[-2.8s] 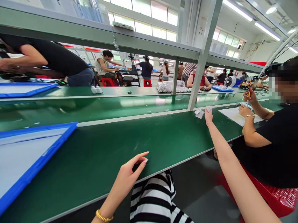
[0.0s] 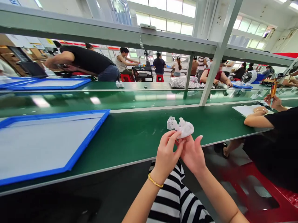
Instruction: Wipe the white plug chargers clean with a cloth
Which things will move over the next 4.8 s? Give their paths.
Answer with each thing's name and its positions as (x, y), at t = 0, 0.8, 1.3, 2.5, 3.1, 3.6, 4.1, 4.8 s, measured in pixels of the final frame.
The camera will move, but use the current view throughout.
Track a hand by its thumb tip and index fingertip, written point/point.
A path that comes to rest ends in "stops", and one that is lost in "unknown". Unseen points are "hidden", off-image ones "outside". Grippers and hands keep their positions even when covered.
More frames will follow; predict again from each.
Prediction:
white wiping cloth: (184, 128) (181, 143) (179, 142) (177, 147) (194, 121) (188, 120) (177, 133) (167, 136)
white plug charger: hidden (181, 130) (181, 130) (181, 130) (181, 130) (178, 130) (166, 146) (165, 148)
left hand: (180, 142)/(180, 134) (171, 150)/(171, 146) (172, 149)/(174, 152) (177, 157)/(179, 152) (165, 140)/(167, 138) (169, 145)/(171, 141) (173, 149)/(167, 132) (173, 150)/(168, 135)
right hand: (201, 134)/(183, 122) (201, 143)/(179, 134) (195, 141)/(176, 135) (192, 159)/(171, 139) (191, 121)/(191, 126) (183, 122)/(186, 124) (174, 138)/(176, 140) (172, 141)/(169, 142)

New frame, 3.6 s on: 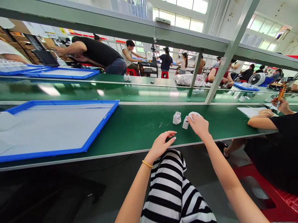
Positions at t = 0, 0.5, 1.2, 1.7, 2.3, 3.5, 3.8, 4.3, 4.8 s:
white wiping cloth: (193, 116) (183, 127) (173, 129) (173, 131) (185, 118) (175, 126) (173, 125) (164, 124) (164, 125)
white plug charger: (177, 118) (177, 118) (177, 118) (177, 118) (177, 118) (166, 130) (163, 132) stops
white plug charger: (186, 123) (175, 135) (172, 138) (172, 140) (170, 138) (148, 124) stops
left hand: (174, 137)/(176, 134) (178, 141)/(173, 126) (178, 143)/(173, 128) (177, 143)/(175, 131) (173, 141)/(172, 129) (167, 136)/(165, 124) (168, 137)/(163, 123) (167, 137)/(164, 126) (169, 137)/(165, 128)
right hand: (188, 117)/(190, 120) (180, 131)/(181, 134) (177, 134)/(174, 135) (178, 137)/(175, 138) (180, 123)/(184, 125) (171, 131)/(176, 134) (170, 130)/(172, 133) (170, 128)/(165, 131) (169, 130)/(165, 132)

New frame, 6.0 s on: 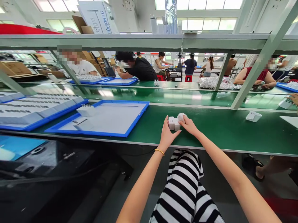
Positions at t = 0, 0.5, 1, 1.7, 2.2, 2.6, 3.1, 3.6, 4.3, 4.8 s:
white wiping cloth: (181, 117) (186, 116) (184, 118) (183, 119) (182, 120) (181, 122) (181, 121) (181, 121) (200, 112) (266, 113)
white plug charger: (177, 125) (178, 121) (178, 121) (177, 121) (175, 123) (135, 116) (94, 120) (89, 123) hidden hidden
white plug charger: (171, 123) (173, 120) (174, 122) (174, 122) (172, 125) (131, 118) (89, 121) (85, 122) hidden hidden
left hand: (180, 131)/(168, 116) (179, 125)/(168, 110) (180, 125)/(175, 117) (179, 126)/(175, 118) (177, 126)/(173, 120) (139, 118)/(133, 112) (104, 120)/(90, 114) (102, 122)/(83, 118) (179, 133)/(179, 127) (187, 135)/(188, 129)
right hand: (178, 121)/(180, 122) (185, 115)/(183, 116) (181, 119)/(181, 121) (180, 120)/(181, 122) (179, 121)/(179, 124) (179, 121)/(176, 123) (180, 119)/(177, 122) (181, 119)/(179, 121) (196, 113)/(196, 111) (254, 110)/(259, 110)

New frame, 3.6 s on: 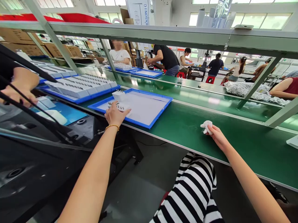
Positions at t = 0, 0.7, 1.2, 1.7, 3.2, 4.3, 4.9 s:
white wiping cloth: (206, 127) (229, 121) outside (283, 132) (220, 134) (218, 131) (215, 131)
white plug charger: (293, 142) (293, 142) (294, 142) (273, 136) (208, 139) stops
left hand: (131, 110)/(117, 102) (202, 139)/(203, 132) (211, 143)/(212, 137) (209, 138)/(210, 134) (213, 146)/(213, 130) (213, 146)/(211, 128) (213, 146)/(210, 129)
right hand: (208, 125)/(202, 126) (224, 122)/(223, 119) outside (274, 130)/(278, 133) (216, 137)/(217, 142) (217, 137)/(218, 138) (216, 136)/(215, 138)

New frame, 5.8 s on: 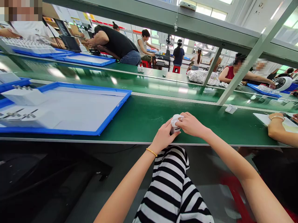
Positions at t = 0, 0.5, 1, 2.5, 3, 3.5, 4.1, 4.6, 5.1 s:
white wiping cloth: (176, 121) (179, 121) (192, 123) (191, 125) (192, 125) (190, 125) (217, 111) (241, 105) hidden
white plug charger: (176, 129) (177, 130) (176, 130) (144, 122) (67, 114) (47, 117) (45, 119) (42, 121) (42, 121)
left hand: (179, 131)/(178, 120) (180, 133)/(180, 123) (180, 133)/(180, 122) (147, 125)/(140, 108) (82, 114)/(42, 93) (64, 119)/(33, 101) (171, 129)/(173, 120) (173, 125)/(175, 122) (174, 125)/(176, 122)
right hand: (181, 124)/(177, 126) (180, 126)/(181, 129) (191, 123)/(188, 122) (189, 127)/(187, 126) (189, 128)/(187, 126) (187, 128)/(186, 129) (212, 112)/(214, 113) (231, 106)/(233, 107) unknown

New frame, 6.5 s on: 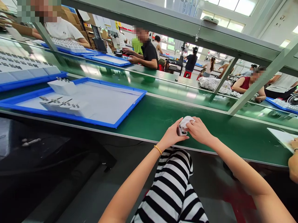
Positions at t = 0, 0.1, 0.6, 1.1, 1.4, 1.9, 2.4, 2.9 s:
white wiping cloth: (187, 121) (185, 121) (184, 124) (186, 127) (187, 128) (201, 128) stops
white plug charger: (182, 130) (182, 131) (182, 132) (184, 135) stops
left hand: (189, 138)/(184, 119) (188, 138)/(184, 119) (188, 138)/(186, 123) (190, 139)/(189, 128) (190, 140)/(190, 129) (190, 140)/(189, 125) (189, 140)/(191, 127) (189, 139)/(190, 129)
right hand: (186, 127)/(186, 129) (185, 127)/(185, 129) (186, 128)/(184, 130) (190, 132)/(187, 134) (189, 133)/(188, 136) (201, 126)/(196, 127) (202, 127)/(196, 127) (203, 128)/(197, 128)

